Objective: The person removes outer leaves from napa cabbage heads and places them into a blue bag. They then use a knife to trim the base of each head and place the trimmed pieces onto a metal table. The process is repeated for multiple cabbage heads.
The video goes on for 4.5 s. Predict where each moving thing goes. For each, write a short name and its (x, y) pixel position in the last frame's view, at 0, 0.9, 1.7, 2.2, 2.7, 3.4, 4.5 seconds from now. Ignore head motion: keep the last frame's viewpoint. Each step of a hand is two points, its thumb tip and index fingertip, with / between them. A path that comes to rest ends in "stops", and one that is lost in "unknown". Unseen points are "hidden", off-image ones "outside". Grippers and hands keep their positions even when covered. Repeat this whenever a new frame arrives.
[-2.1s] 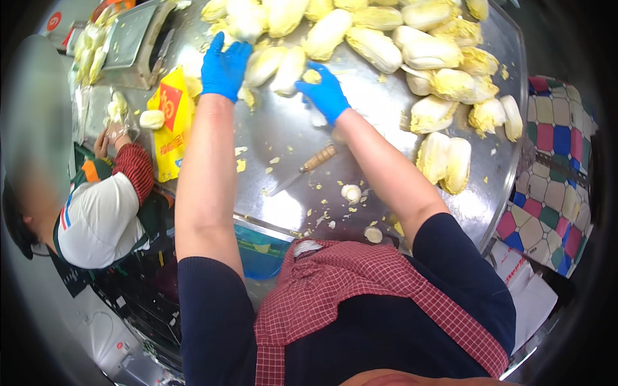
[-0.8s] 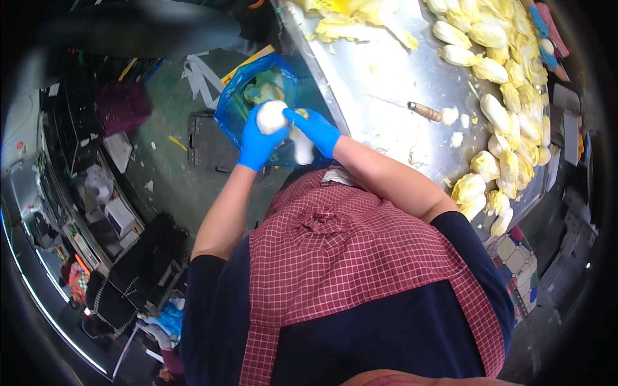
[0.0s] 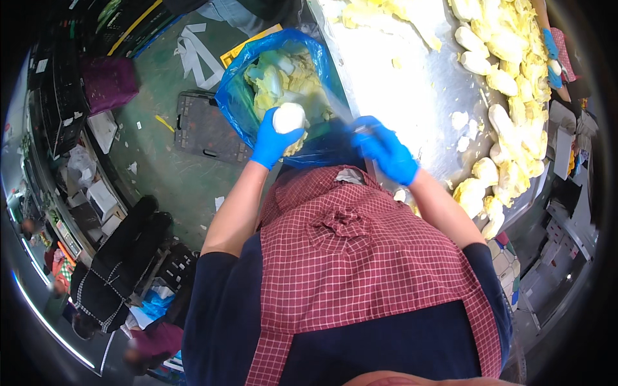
small napa cabbage head: (290, 122) (277, 130) (278, 126) (287, 121) (296, 118) (292, 102) (286, 108)
wooden-handled knife: (342, 112) (287, 134) (335, 91) (384, 89) stops
left hand: (300, 128)/(287, 111) (291, 142)/(277, 120) (284, 129)/(270, 108) (288, 119)/(283, 104) (282, 107)/(279, 96) (282, 101)/(287, 102) (273, 109)/(282, 103)
right hand: (361, 140)/(353, 126) (301, 142)/(304, 137) (346, 112)/(342, 108) (288, 123)/(289, 104) (288, 127)/(292, 105) (298, 115)/(307, 100) (302, 109)/(307, 102)

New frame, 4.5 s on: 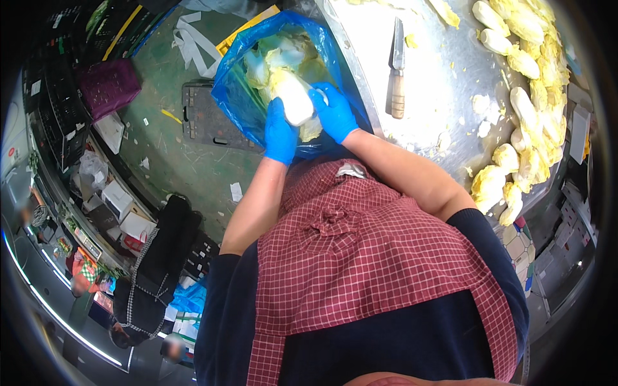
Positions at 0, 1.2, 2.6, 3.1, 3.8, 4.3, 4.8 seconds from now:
left hand: (277, 98)/(287, 90) (290, 95)/(291, 91) (283, 93)/(278, 90) (295, 90)/(279, 87) (277, 103)/(283, 96) (276, 99)/(287, 92) (279, 103)/(280, 95)
right hand: (308, 96)/(313, 86) (305, 99)/(310, 92) (302, 98)/(302, 92) (304, 103)/(306, 94) (299, 102)/(302, 89) (302, 104)/(302, 97) (312, 96)/(316, 89)

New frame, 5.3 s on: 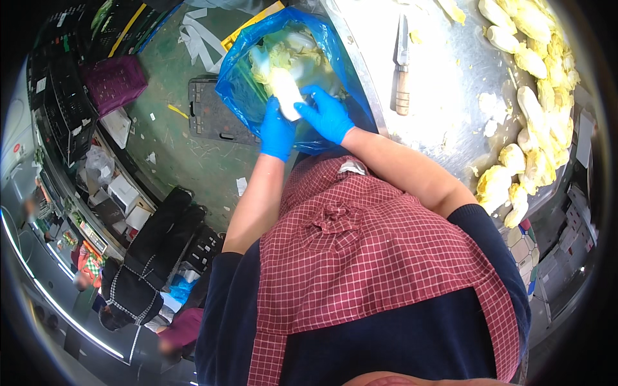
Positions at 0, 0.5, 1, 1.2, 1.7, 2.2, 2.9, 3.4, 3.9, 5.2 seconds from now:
small napa cabbage head: (285, 93) (294, 88) (295, 89) (294, 90) (283, 95) (278, 97) (332, 46) outside outside hidden
broad napa cabbage head: (492, 183) (492, 183) (492, 183) (492, 183) (492, 183) (492, 183) (492, 183) (492, 183) (492, 183) (304, 89)
left hand: (276, 98)/(288, 90) (286, 93)/(292, 89) (281, 92)/(294, 87) (280, 92)/(294, 87) (264, 97)/(289, 88) (260, 101)/(283, 90) (314, 36)/(348, 36) outside outside (326, 107)/(319, 79)
right hand: (299, 104)/(305, 95) (306, 101)/(307, 101) (304, 100)/(306, 103) (304, 101)/(305, 103) (309, 98)/(311, 93) (305, 95)/(306, 91) (336, 121)/(327, 109) (465, 135)/(463, 124) (495, 195)/(504, 205) (400, 71)/(411, 51)

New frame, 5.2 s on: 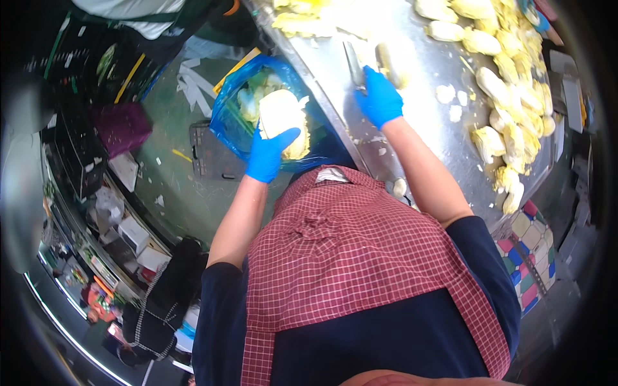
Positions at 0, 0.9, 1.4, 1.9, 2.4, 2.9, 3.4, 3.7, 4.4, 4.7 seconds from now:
wooden-handled knife: (357, 75) (277, 151) (275, 150) (272, 150) (269, 150) (272, 152) (279, 148) (278, 137) (376, 102) (376, 102)
broad napa cabbage head: (283, 121) (269, 145) (268, 150) (267, 154) (265, 150) (266, 155) (261, 161) (249, 154) (283, 132) (280, 121)
left hand: (295, 130)/(288, 108) (277, 159)/(254, 131) (275, 161)/(255, 135) (272, 164)/(255, 140) (270, 161)/(251, 132) (271, 166)/(254, 138) (266, 171)/(247, 144) (255, 168)/(238, 139) (281, 142)/(273, 110) (266, 123)/(257, 104)
right hand: (357, 88)/(364, 69) (281, 162)/(291, 151) (279, 158)/(292, 150) (278, 154)/(289, 153) (276, 156)/(289, 154) (279, 159)/(289, 153) (281, 149)/(291, 149) (286, 143)/(297, 155) (286, 111)/(283, 134) (286, 117)/(282, 120)

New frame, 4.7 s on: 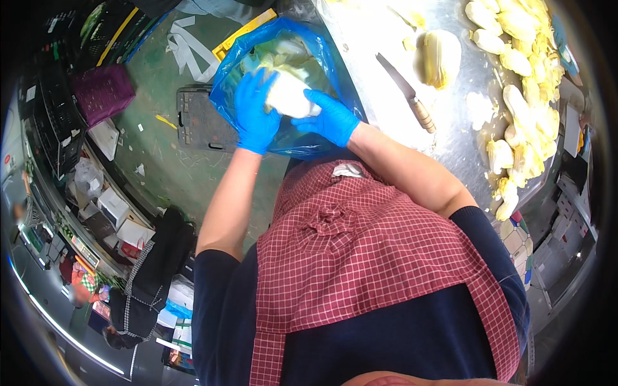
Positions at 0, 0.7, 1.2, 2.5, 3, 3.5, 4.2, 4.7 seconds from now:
broad napa cabbage head: (289, 95) hidden hidden hidden (286, 73) (292, 101) (294, 89) (293, 89)
left hand: (280, 98)/(272, 74) (279, 88)/(270, 84) (292, 93)/(281, 89) (292, 100)/(284, 94) (286, 85)/(265, 75) (300, 113)/(283, 83) (296, 100)/(285, 92) (290, 101)/(280, 94)
right hand: (305, 94)/(296, 95) (298, 105)/(310, 90) (319, 43)/(323, 30) (332, 52)/(354, 42) (281, 91)/(301, 59) (303, 92)/(292, 96) (304, 105)/(304, 91) (299, 100)/(298, 89)

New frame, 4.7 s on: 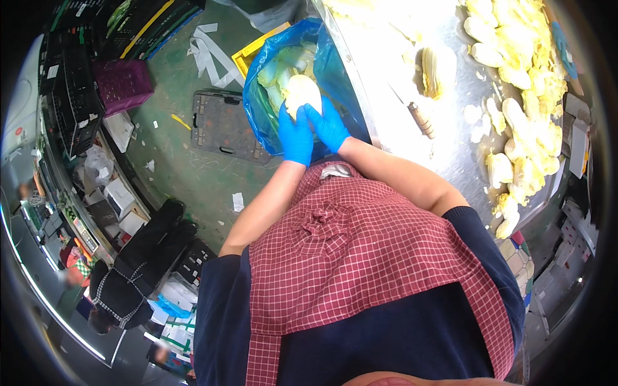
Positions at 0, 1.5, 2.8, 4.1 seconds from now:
broad napa cabbage head: (302, 96) (296, 101) (285, 107) (292, 112)
left hand: (299, 107)/(290, 101) (304, 110)/(294, 101) (280, 114)/(283, 111) (273, 104)/(287, 103)
right hand: (306, 107)/(307, 97) (309, 111)/(313, 98) (299, 125)/(301, 108) (307, 119)/(306, 98)

